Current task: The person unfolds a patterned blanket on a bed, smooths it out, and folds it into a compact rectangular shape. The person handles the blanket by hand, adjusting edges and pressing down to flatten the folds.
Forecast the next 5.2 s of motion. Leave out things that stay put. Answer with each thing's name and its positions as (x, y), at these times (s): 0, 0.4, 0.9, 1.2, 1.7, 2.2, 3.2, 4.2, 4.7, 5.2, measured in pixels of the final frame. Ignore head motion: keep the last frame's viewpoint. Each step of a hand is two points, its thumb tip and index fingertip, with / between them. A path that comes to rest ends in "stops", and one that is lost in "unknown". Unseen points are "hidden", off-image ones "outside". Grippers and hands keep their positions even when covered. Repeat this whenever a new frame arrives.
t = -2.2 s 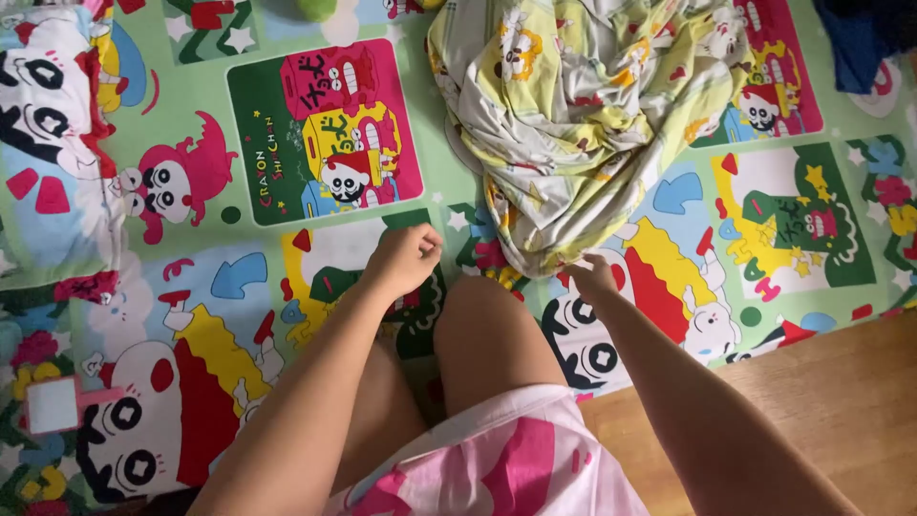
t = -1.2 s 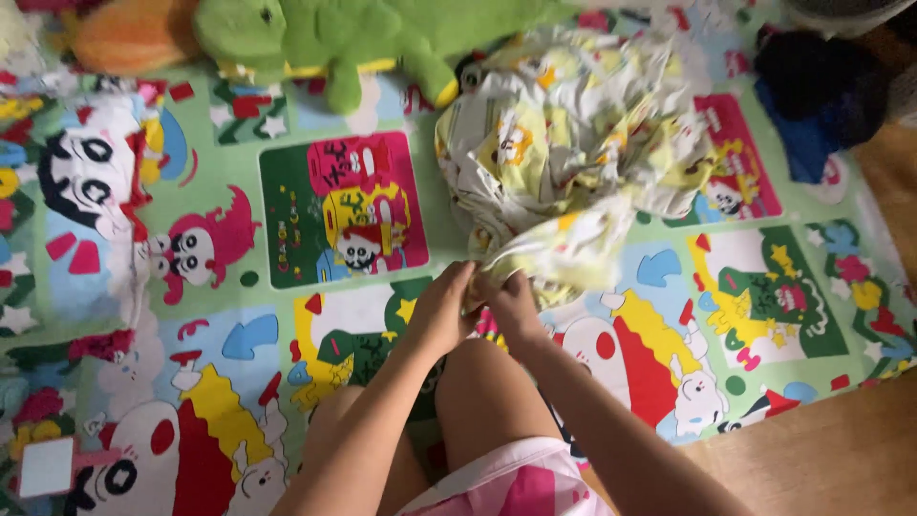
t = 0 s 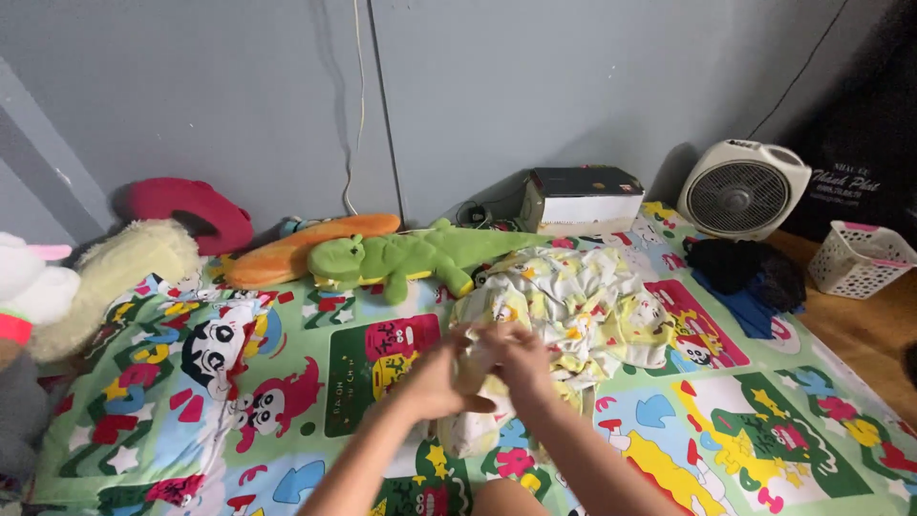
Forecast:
yellow and white patterned blanket: (552, 322) (547, 324) (514, 330) (443, 339) (535, 342) (479, 346) (471, 332) (431, 353) (513, 362) (477, 353)
left hand: (509, 419)/(482, 346) (484, 299)/(482, 306) (309, 263)/(325, 253) (45, 242)/(24, 273) (423, 357)/(425, 318) (308, 300)/(291, 281) (379, 357)/(352, 298) (201, 316)/(172, 296) (455, 326)/(443, 323) (359, 323)/(359, 326)
right hand: (476, 330)/(488, 339) (482, 352)/(486, 339) (423, 371)/(423, 361) (512, 370)/(512, 361) (452, 329)/(441, 316) (523, 330)/(507, 308) (488, 262)/(464, 245) (672, 306)/(658, 290) (490, 314)/(482, 296) (562, 342)/(563, 334)

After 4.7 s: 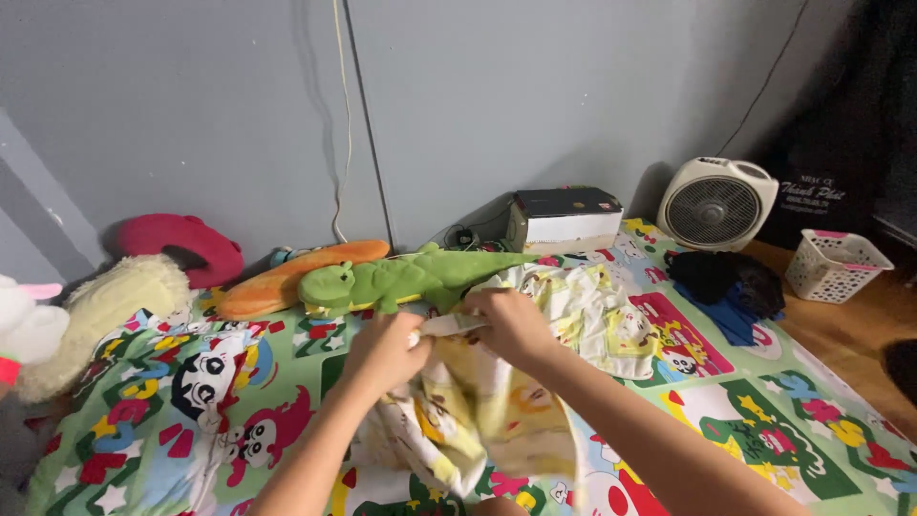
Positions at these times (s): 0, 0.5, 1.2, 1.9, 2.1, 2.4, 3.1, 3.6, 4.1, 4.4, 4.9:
yellow and white patterned blanket: (494, 376) (461, 369) (459, 394) (476, 354) (430, 396) (384, 349) (448, 347) (404, 366) (430, 365) (422, 365) (464, 374)
left hand: (438, 344)/(427, 342) (345, 344)/(345, 347) (417, 335)/(422, 306) (387, 441)/(372, 415) (349, 343)/(354, 353) (162, 295)/(165, 256) (353, 329)/(331, 337) (213, 350)/(147, 267) (335, 316)/(330, 320) (281, 317)/(280, 325) (273, 393)/(294, 340)
right hand: (472, 331)/(464, 314) (545, 357)/(546, 349) (418, 365)/(422, 298) (384, 409)/(381, 407) (429, 356)/(412, 330) (495, 347)/(482, 318) (463, 308)/(440, 282) (534, 258)/(508, 227) (463, 299)/(451, 297) (534, 294)/(522, 284) (674, 273)/(663, 254)

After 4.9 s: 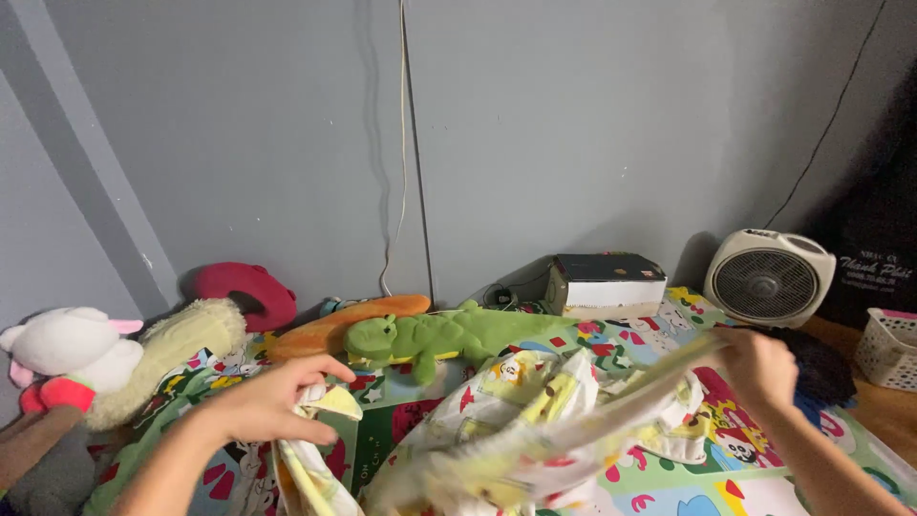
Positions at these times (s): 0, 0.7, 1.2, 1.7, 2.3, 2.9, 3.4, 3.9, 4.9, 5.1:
yellow and white patterned blanket: (509, 437) (499, 433) (486, 441) (488, 453) (465, 418) (395, 447) (414, 446) (447, 469) (420, 454) (470, 501)
left hand: (334, 438)/(355, 388) (450, 328)/(461, 322) (472, 344)/(470, 344) (484, 351)/(478, 348) (441, 248)/(430, 233) (207, 259)/(201, 266) (165, 310)/(168, 293) (238, 328)/(230, 315) (140, 353)/(134, 351) (288, 324)/(277, 307)
right hand: (727, 348)/(713, 328) (543, 301)/(517, 299) (470, 349)/(470, 326) (476, 354)/(471, 314) (521, 374)/(521, 370) (682, 434)/(680, 432) (759, 436)/(765, 431) (789, 380)/(791, 399) (855, 323)/(876, 317) (765, 306)/(746, 294)

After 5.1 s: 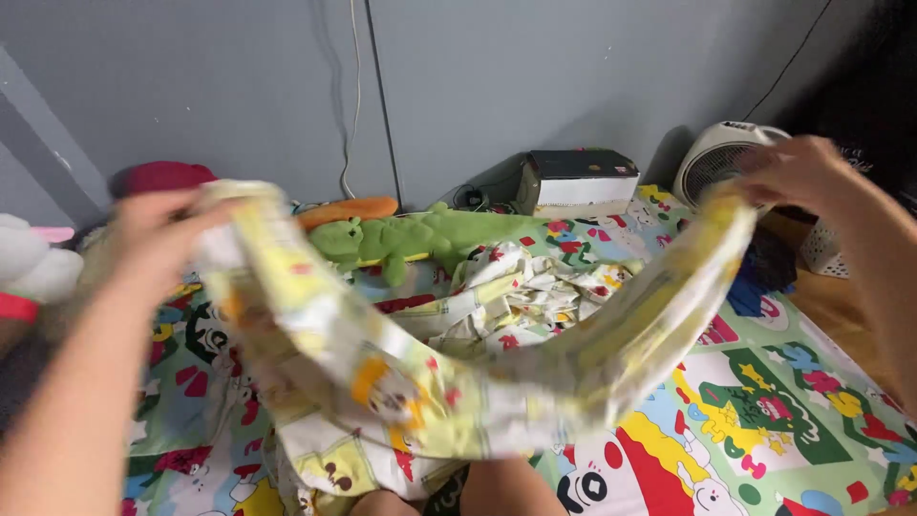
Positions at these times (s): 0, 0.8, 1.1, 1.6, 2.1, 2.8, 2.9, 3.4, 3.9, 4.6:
yellow and white patterned blanket: (444, 380) (475, 386) (486, 379) (532, 347) (432, 266) (492, 374) (491, 376) (479, 361) (436, 365) (495, 375)
left hand: (235, 215)/(219, 196) (457, 270)/(467, 262) (444, 309)/(447, 314) (396, 325)/(404, 330) (190, 144)/(182, 117) (386, 377)/(377, 372) (394, 383)/(383, 373) (380, 392)/(368, 362) (495, 369)/(494, 364) (417, 328)/(442, 339)
right hand: (741, 189)/(724, 178) (466, 285)/(462, 241) (492, 246)/(475, 211) (635, 171)/(634, 153) (582, 98)/(590, 93) (641, 225)/(612, 211) (647, 225)/(618, 216) (625, 215)/(609, 201) (549, 262)/(515, 258) (624, 244)/(595, 231)

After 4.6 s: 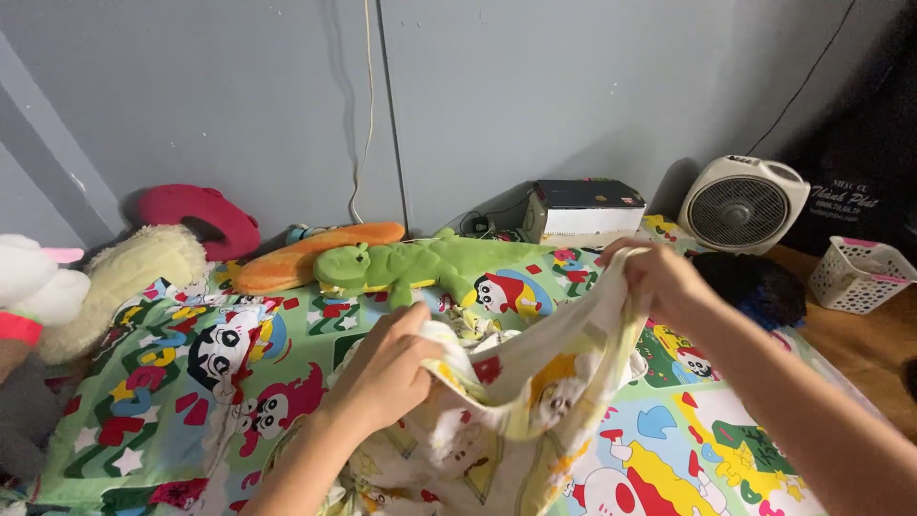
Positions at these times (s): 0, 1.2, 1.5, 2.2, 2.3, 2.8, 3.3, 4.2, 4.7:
yellow and white patterned blanket: (502, 416) (497, 403) (557, 365) (548, 421) (550, 417) (538, 429) (572, 401) (497, 416) (537, 418)
left hand: (423, 365)/(447, 376) (416, 382)/(419, 379) (404, 387)/(404, 386) (567, 346)/(566, 311) (576, 332)/(569, 297) (581, 361)/(554, 367) (477, 468)/(468, 467) (501, 435)/(468, 453) (482, 431)/(459, 428)
right hand: (632, 283)/(603, 270) (593, 303)/(592, 294) (731, 219)/(744, 207) (611, 321)/(597, 303) (601, 329)/(586, 313) (576, 322)/(600, 329) (666, 279)/(672, 283) (501, 450)/(499, 441) (615, 317)/(620, 317)

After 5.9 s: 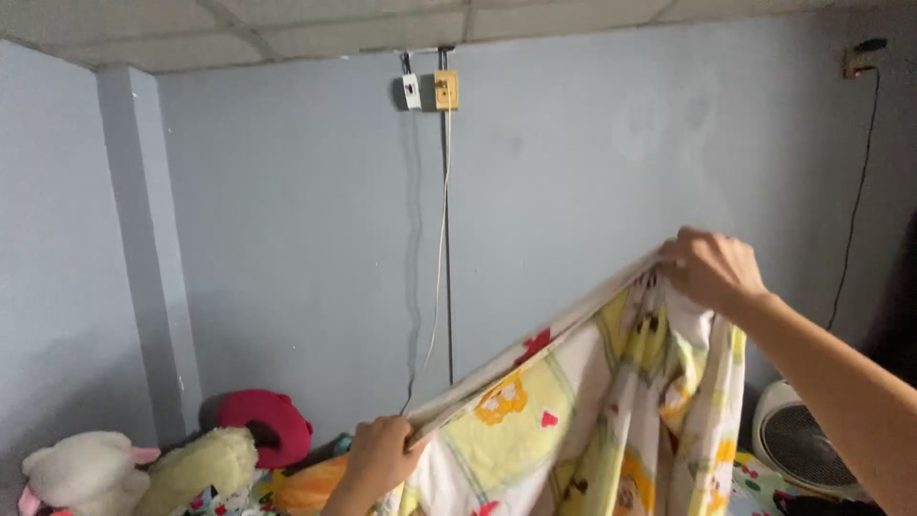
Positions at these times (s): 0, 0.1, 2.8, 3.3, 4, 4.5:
yellow and white patterned blanket: (587, 423) (567, 377) (497, 381) (531, 422) (481, 462) outside
left hand: (426, 433)/(403, 437) (394, 378)/(384, 387) (231, 291)/(212, 338) (321, 281)/(297, 313) (484, 383)/(476, 393) (475, 500)/(459, 505)
right hand: (659, 257)/(658, 249) (653, 234)/(658, 227) (793, 241)/(811, 255) (725, 274)/(745, 272) (489, 411)/(496, 384) (485, 515)/(481, 481)

